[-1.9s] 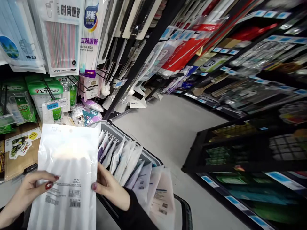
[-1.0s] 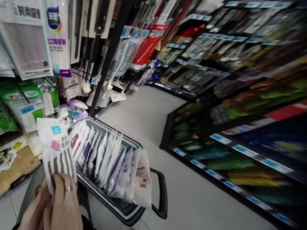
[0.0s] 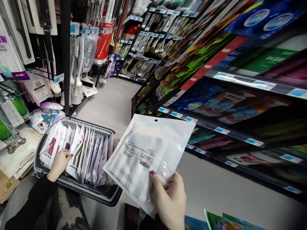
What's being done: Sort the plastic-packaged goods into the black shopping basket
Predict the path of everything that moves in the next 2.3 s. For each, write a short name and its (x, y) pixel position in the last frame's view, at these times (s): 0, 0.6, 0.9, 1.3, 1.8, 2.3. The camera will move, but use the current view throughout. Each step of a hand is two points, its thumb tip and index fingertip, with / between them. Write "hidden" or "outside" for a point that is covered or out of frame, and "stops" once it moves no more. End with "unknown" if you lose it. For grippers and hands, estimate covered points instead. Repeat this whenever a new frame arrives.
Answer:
striped bath mitt in white plastic package: (148, 160) (100, 141) (112, 134) (119, 142) (84, 142) (80, 141)
left hand: (71, 154)/(71, 160) (78, 160)/(79, 165) (92, 167)/(93, 166) (82, 167)/(86, 152) (71, 162)/(76, 161) (73, 157)/(74, 164)
right hand: (153, 170)/(160, 164) (110, 142)/(108, 129) (119, 138)/(115, 128) (126, 143)/(125, 134) (92, 141)/(86, 135) (82, 151)/(80, 149)

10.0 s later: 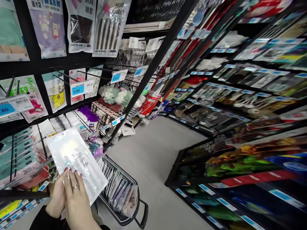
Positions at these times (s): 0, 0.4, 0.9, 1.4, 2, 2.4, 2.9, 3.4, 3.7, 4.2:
striped bath mitt in white plastic package: (77, 165) (78, 171) (80, 166) (94, 171) (77, 191) (78, 183) (65, 189) (68, 196) (68, 187) (62, 164)
left hand: (66, 172)/(72, 168) (68, 177)/(68, 160) (74, 178)/(75, 168) (77, 192)/(71, 170) (65, 201)/(70, 189) (62, 213)/(66, 200) (57, 208)/(62, 197) unknown
right hand: (65, 193)/(63, 175) (90, 183)/(86, 175) (95, 181)/(98, 168) (101, 180)/(98, 175) (88, 182)/(84, 178) (89, 196)/(85, 192) (66, 215)/(61, 205) (81, 185)/(79, 182) (80, 180)/(79, 175) (67, 192)/(64, 186)

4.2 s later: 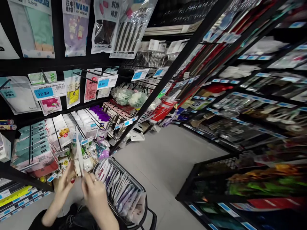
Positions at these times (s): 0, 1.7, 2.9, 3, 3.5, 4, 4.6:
striped bath mitt in white plastic package: (79, 153) (115, 176) (122, 178) (123, 179) (119, 180) (116, 180) (125, 180)
left hand: (72, 177)/(70, 163) (115, 177)/(115, 177) (123, 178)/(120, 177) (123, 178)/(120, 178) unknown
right hand: (85, 178)/(81, 172) (126, 197)/(124, 192) (119, 192)/(121, 186) (123, 195)/(124, 188) (125, 190)/(127, 194) (128, 196)/(128, 192) (121, 191)/(123, 188)

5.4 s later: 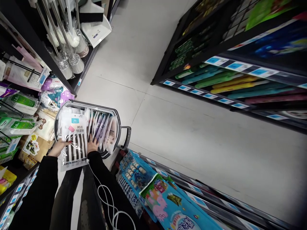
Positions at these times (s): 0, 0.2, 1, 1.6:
striped bath mitt in white plastic package: (74, 141) (79, 137) (88, 124) (88, 125)
left hand: (72, 140)/(72, 139) (76, 134)/(76, 135) (90, 133)/(86, 130) (90, 138)/(87, 138)
right hand: (88, 143)/(85, 139) (91, 144)/(88, 141) (89, 141)/(88, 140) (93, 140)/(94, 137)

